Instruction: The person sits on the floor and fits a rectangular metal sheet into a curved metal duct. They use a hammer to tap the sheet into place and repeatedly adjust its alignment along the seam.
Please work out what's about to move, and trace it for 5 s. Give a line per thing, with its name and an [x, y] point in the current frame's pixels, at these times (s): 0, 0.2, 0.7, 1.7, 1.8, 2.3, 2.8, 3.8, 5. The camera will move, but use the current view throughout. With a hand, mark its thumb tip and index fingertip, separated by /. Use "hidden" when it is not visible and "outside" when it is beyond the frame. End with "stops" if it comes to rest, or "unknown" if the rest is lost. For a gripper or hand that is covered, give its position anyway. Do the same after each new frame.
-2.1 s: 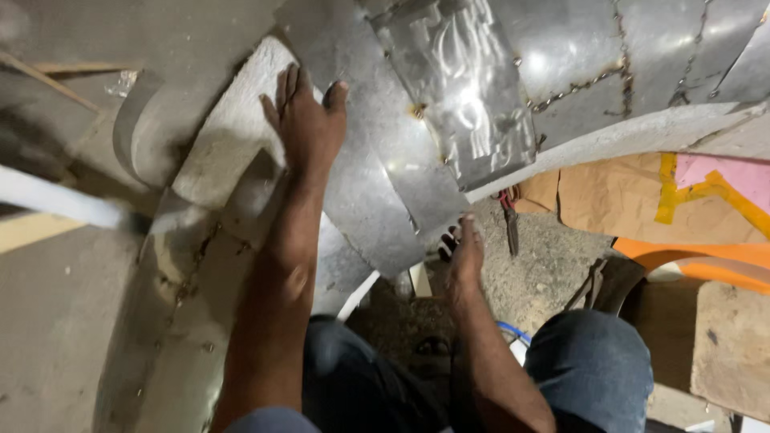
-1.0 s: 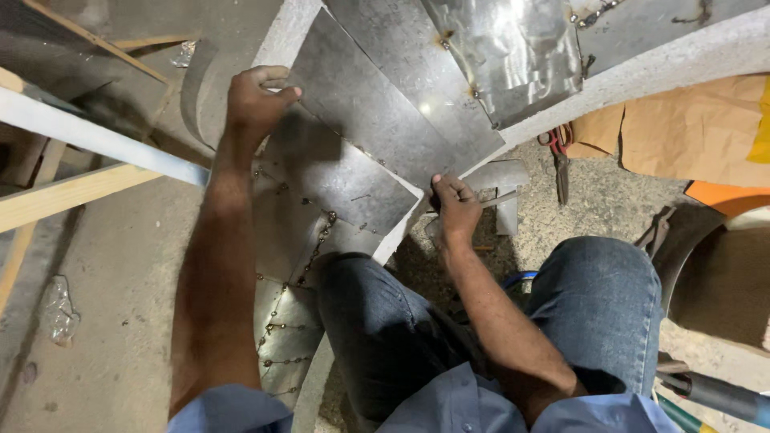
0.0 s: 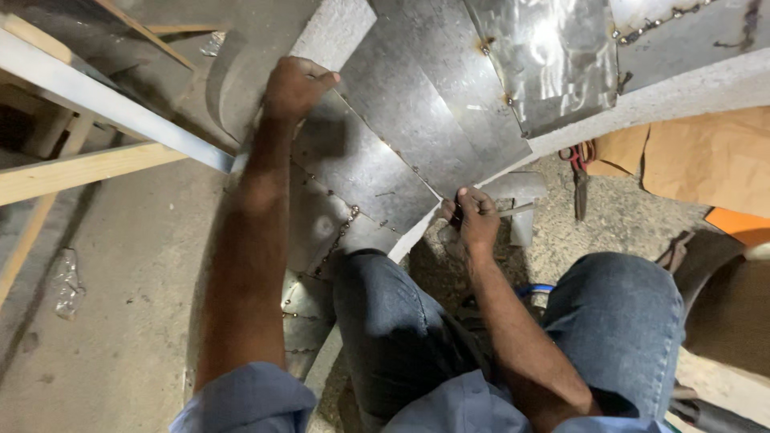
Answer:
rectangular metal sheet: [403, 118] [406, 117] [414, 123] [433, 138] [435, 139] [427, 145] [415, 149] [400, 151] [447, 160]
left hand: [340, 76]/[329, 76] [338, 78]/[328, 81] [349, 84]/[338, 85] [372, 94]/[348, 102] [375, 97]/[350, 103] [368, 110]/[340, 111] [349, 111]/[329, 113] [343, 116]/[319, 128] [419, 67]/[392, 83]
right hand: [464, 183]/[463, 185] [465, 188]/[463, 193] [472, 197]/[469, 201] [489, 208]/[487, 212] [492, 210]/[489, 213] [489, 226]/[487, 227] [473, 230]/[472, 232] [462, 230]/[460, 231] [508, 247]/[504, 252]

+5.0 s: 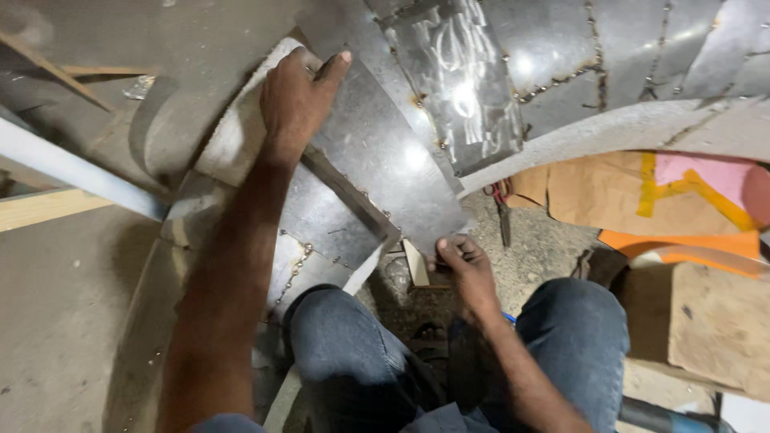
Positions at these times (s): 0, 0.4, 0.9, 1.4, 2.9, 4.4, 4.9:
rectangular metal sheet: [379, 156] [559, 327] [505, 320] [529, 280] [317, 133] [317, 123] [319, 124]
left hand: [347, 61]/[321, 79] [515, 232]/[492, 231] [470, 245]/[460, 259] [497, 209]/[490, 221] [281, 52]/[280, 59] [263, 115]/[249, 97] [266, 113]/[252, 91]
right hand: [443, 245]/[440, 251] [634, 426]/[635, 430] [564, 348]/[578, 384] [593, 318]/[606, 361] [379, 210]/[388, 200] [375, 190]/[377, 191] [375, 184]/[379, 185]

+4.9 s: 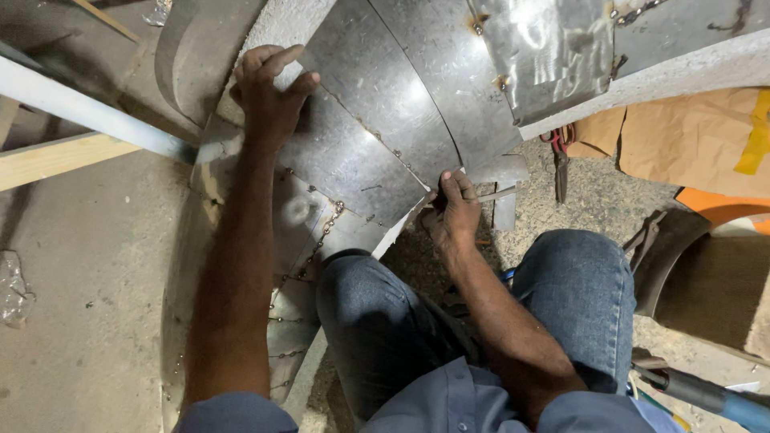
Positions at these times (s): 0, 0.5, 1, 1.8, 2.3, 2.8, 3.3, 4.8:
rectangular metal sheet: [383, 94] [380, 96] [382, 102] [385, 84] [386, 73] [378, 78] [365, 89] [372, 84]
left hand: [318, 80]/[300, 52] [311, 74]/[297, 54] [298, 68]/[296, 50] [288, 53]/[303, 39] [300, 72]/[303, 41] [302, 61]/[295, 49] [286, 67]/[283, 53] [291, 54]/[280, 38]
right hand: [447, 171]/[451, 170] [441, 177]/[440, 181] [441, 175]/[441, 180] [444, 163]/[442, 167] [443, 163]/[441, 165] [437, 167]/[438, 169] [429, 175]/[430, 180] [430, 162]/[429, 165]

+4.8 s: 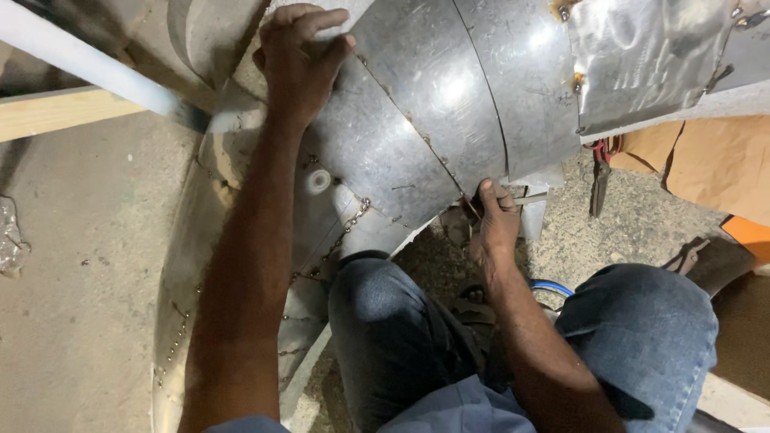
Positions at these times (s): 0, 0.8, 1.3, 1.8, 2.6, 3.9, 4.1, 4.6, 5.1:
rectangular metal sheet: [439, 87] [497, 191] [454, 239] [424, 241] hidden hidden [457, 241] [500, 244] [531, 245]
left hand: [352, 42]/[342, 22] [466, 96]/[434, 62] [469, 207]/[470, 210] [450, 213]/[447, 213] unknown
right hand: [489, 180]/[484, 182] [480, 278]/[473, 257] outside/[451, 385] outside outside outside outside/[579, 421] [590, 392]/[594, 376] [610, 380]/[614, 371]

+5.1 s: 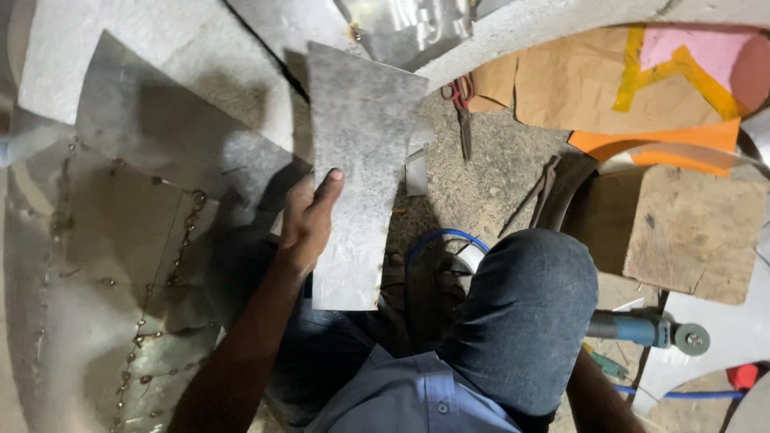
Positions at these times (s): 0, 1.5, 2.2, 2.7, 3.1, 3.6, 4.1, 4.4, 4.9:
rectangular metal sheet: [359, 174] [543, 158] [630, 201] [625, 212] [616, 211] [611, 209] [600, 206] stops
steel-headed hammer: hidden [604, 393] outside [738, 301] [699, 255] [703, 248] [738, 259] [665, 243] [676, 233]
left hand: [332, 185]/[336, 198] [546, 160]/[537, 150] [623, 209]/[584, 203] [615, 207]/[580, 205] [609, 204]/[579, 204] [610, 198]/[582, 191] [604, 196]/[574, 181] [599, 196]/[570, 185] [596, 196]/[569, 177]
right hand: [519, 299]/[523, 290] [577, 402]/[576, 395] [718, 360]/[721, 368] [718, 316]/[687, 313] [684, 278]/[659, 291] [698, 277]/[661, 286] [724, 286]/[682, 287] [691, 270]/[663, 277] [672, 257]/[652, 274]

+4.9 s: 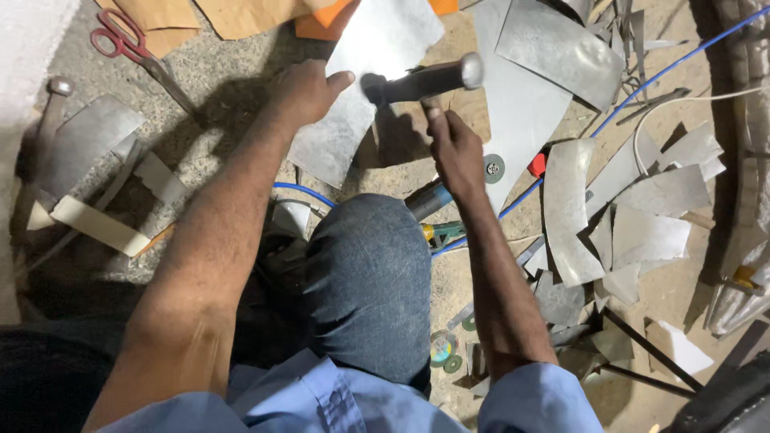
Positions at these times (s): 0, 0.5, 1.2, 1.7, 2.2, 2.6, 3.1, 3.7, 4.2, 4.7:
rectangular metal sheet: [361, 84] [359, 83] [370, 88] [365, 84] [365, 81] [360, 76] [361, 79] [356, 80] [337, 95] [320, 105]
steel-headed hammer: [431, 81] [448, 65] [497, 116] [454, 147] [430, 138] [468, 133] [412, 102] [445, 73] [477, 74] [466, 81]
left hand: [349, 78]/[318, 69] [348, 75]/[322, 73] [359, 64]/[347, 81] [352, 59]/[337, 79] [353, 57]/[339, 77] [349, 61]/[336, 83] [352, 60]/[334, 86] [337, 78]/[316, 98] [324, 93]/[297, 113] [311, 103]/[273, 112]
right hand: [435, 113]/[432, 136] [456, 101]/[440, 128] [474, 142]/[456, 147] [446, 164]/[441, 165] [444, 156]/[434, 161] [454, 158]/[446, 161] [437, 127]/[429, 140] [455, 118]/[435, 139] [472, 118]/[447, 130] [458, 117]/[443, 130]

